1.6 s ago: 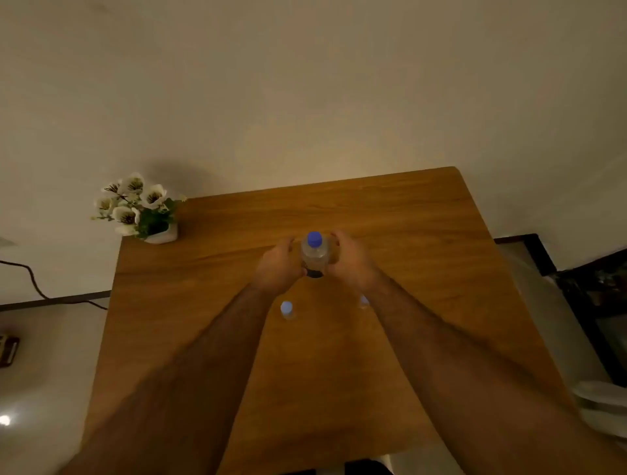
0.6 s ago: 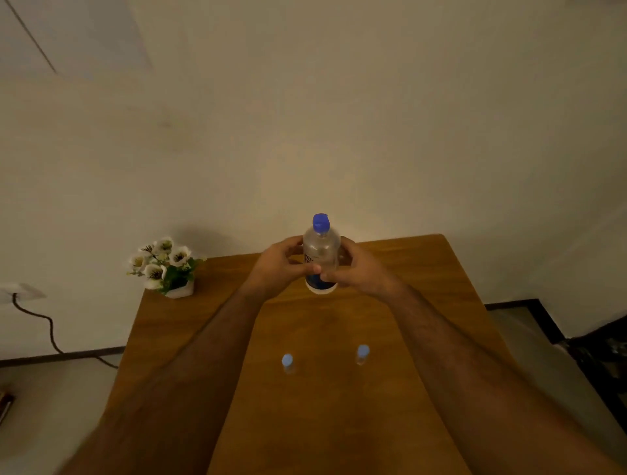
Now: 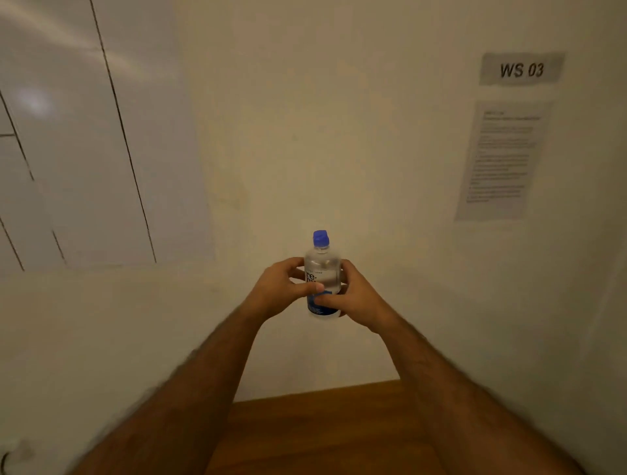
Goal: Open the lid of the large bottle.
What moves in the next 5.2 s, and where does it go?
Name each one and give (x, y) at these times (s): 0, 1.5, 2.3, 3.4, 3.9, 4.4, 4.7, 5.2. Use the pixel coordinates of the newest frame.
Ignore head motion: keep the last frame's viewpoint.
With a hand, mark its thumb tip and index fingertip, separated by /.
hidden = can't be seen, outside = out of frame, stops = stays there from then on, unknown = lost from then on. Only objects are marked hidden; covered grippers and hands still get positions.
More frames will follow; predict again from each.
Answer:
large clear bottle with blue label: (323, 282) (326, 208) (333, 217) (336, 214) (334, 216) (331, 221) (332, 221) (332, 229)
dark blue bottle cap: (321, 238) (326, 149) (332, 159) (336, 152) (334, 152) (330, 162) stops
left hand: (323, 285)/(313, 260) (342, 144)/(327, 145) (353, 149)/(331, 149) (339, 148)/(347, 143) (352, 137)/(346, 136) (345, 158)/(335, 155) (337, 151)/(345, 143) (334, 155)/(337, 151)
right hand: (313, 297)/(324, 264) (317, 218)/(330, 185) (323, 227)/(336, 196) (324, 225)/(337, 191) (322, 226)/(335, 193) (321, 231)/(333, 197) (321, 231)/(333, 198) (321, 242)/(334, 207)

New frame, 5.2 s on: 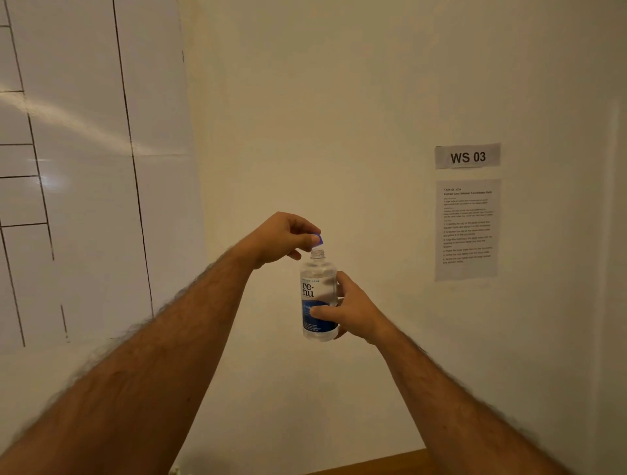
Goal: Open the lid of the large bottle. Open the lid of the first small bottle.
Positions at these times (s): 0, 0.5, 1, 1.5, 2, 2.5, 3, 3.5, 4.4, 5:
large clear bottle with blue label: (319, 298) (325, 318) (322, 366) (321, 450) outside outside stops
dark blue bottle cap: (317, 240) (298, 277) (291, 358) (288, 456) outside outside outside stops
left hand: (317, 237)/(320, 233) (295, 276)/(299, 270) (291, 360)/(291, 351) (291, 466)/(286, 453) outside outside outside outside outside outside
right hand: (310, 310)/(321, 278) (315, 331)/(328, 301) (314, 382)/(327, 352) (313, 473)/(329, 434) outside outside outside outside outside outside

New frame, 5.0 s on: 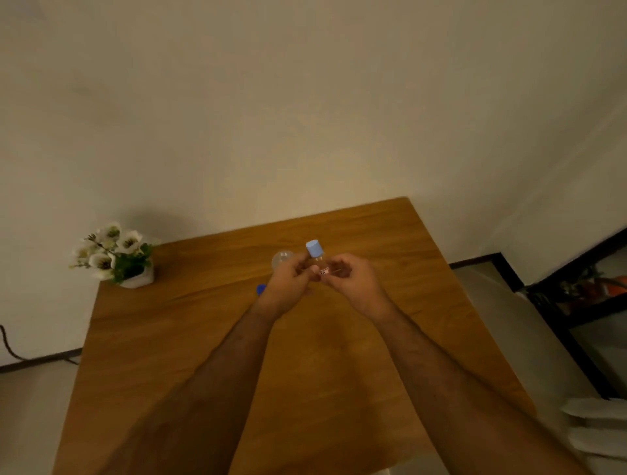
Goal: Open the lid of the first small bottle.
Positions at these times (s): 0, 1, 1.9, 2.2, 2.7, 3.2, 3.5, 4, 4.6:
small clear bottle: (320, 264) outside outside outside outside outside outside outside outside
small light blue cap: (315, 248) outside hidden hidden hidden hidden hidden hidden hidden
left hand: (315, 268)/(319, 257) outside unknown
right hand: (319, 278)/(323, 264) outside outside outside outside outside outside outside outside

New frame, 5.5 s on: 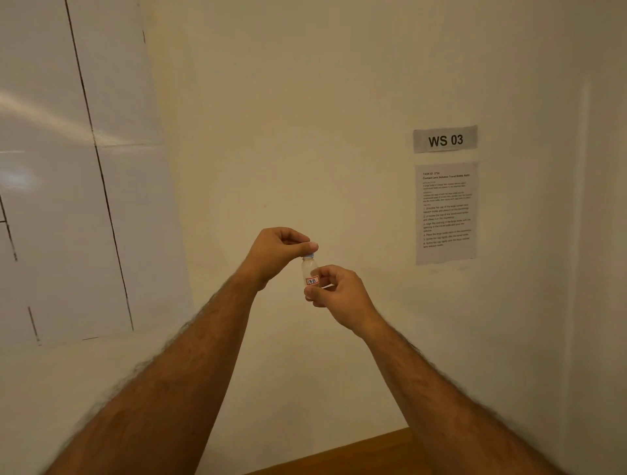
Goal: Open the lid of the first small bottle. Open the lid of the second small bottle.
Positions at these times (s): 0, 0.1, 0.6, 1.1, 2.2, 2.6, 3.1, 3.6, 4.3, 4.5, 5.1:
small clear bottle: (311, 274) (312, 275) (325, 280) (341, 304) outside outside outside stops
small light blue cap: (308, 252) (309, 253) (307, 255) (314, 306) outside outside outside stops
left hand: (316, 246)/(310, 245) (318, 244)/(309, 244) (305, 246)/(305, 246) (310, 298)/(315, 302) outside outside outside outside outside outside outside
right hand: (305, 287)/(311, 275) (306, 289)/(312, 277) (319, 295)/(325, 280) (337, 318)/(340, 303) outside outside outside outside outside outside outside

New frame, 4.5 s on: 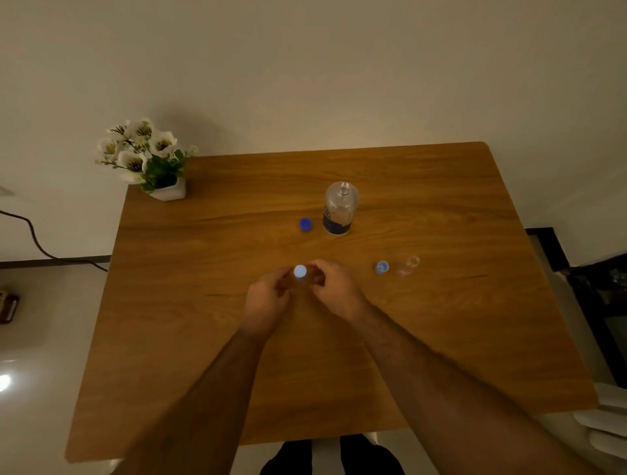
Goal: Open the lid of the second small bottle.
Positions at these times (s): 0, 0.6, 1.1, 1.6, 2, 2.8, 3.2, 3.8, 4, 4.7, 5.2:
small clear bottle: (301, 279) (318, 204) outside hidden hidden hidden hidden hidden hidden hidden outside
small light blue cap: (300, 271) (316, 181) outside hidden hidden hidden hidden hidden hidden hidden outside
left hand: (288, 289)/(290, 266) (310, 209)/(312, 195) outside unknown
right hand: (311, 283)/(306, 264) (312, 214)/(314, 203) outside unknown

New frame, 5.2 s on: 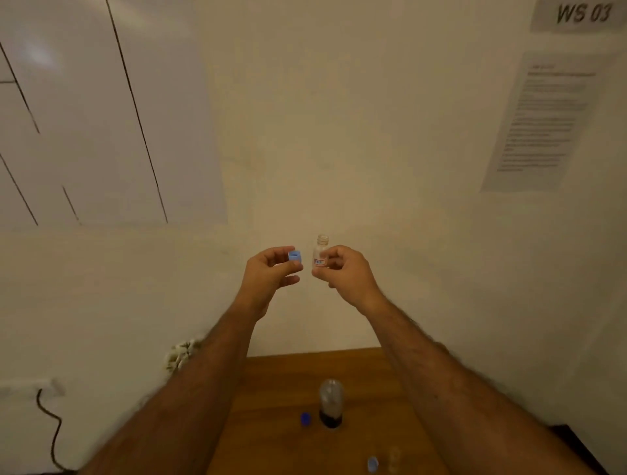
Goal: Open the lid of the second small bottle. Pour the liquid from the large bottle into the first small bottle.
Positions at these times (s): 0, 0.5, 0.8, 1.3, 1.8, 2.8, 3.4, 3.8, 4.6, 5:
small clear bottle: (320, 254) (308, 333) (303, 399) (309, 464) (311, 474) (307, 473) (307, 473) (307, 473) (307, 473) hidden
small light blue cap: (295, 258) (280, 345) (276, 413) outside outside stops
left hand: (301, 264)/(295, 250) (286, 348)/(279, 339) (282, 421)/(276, 411) outside/(284, 474) outside (284, 453)/(284, 444) (320, 419)/(311, 395) (322, 422)/(311, 391) (325, 419)/(315, 393) (333, 429)/(329, 425)
right hand: (312, 268)/(319, 258) (302, 348)/(310, 337) (296, 414)/(303, 402) outside/(305, 463) outside/(306, 471) (337, 460)/(331, 447) (358, 412)/(355, 402) (355, 414)/(355, 393) (342, 427)/(346, 388) (379, 425)/(374, 418)

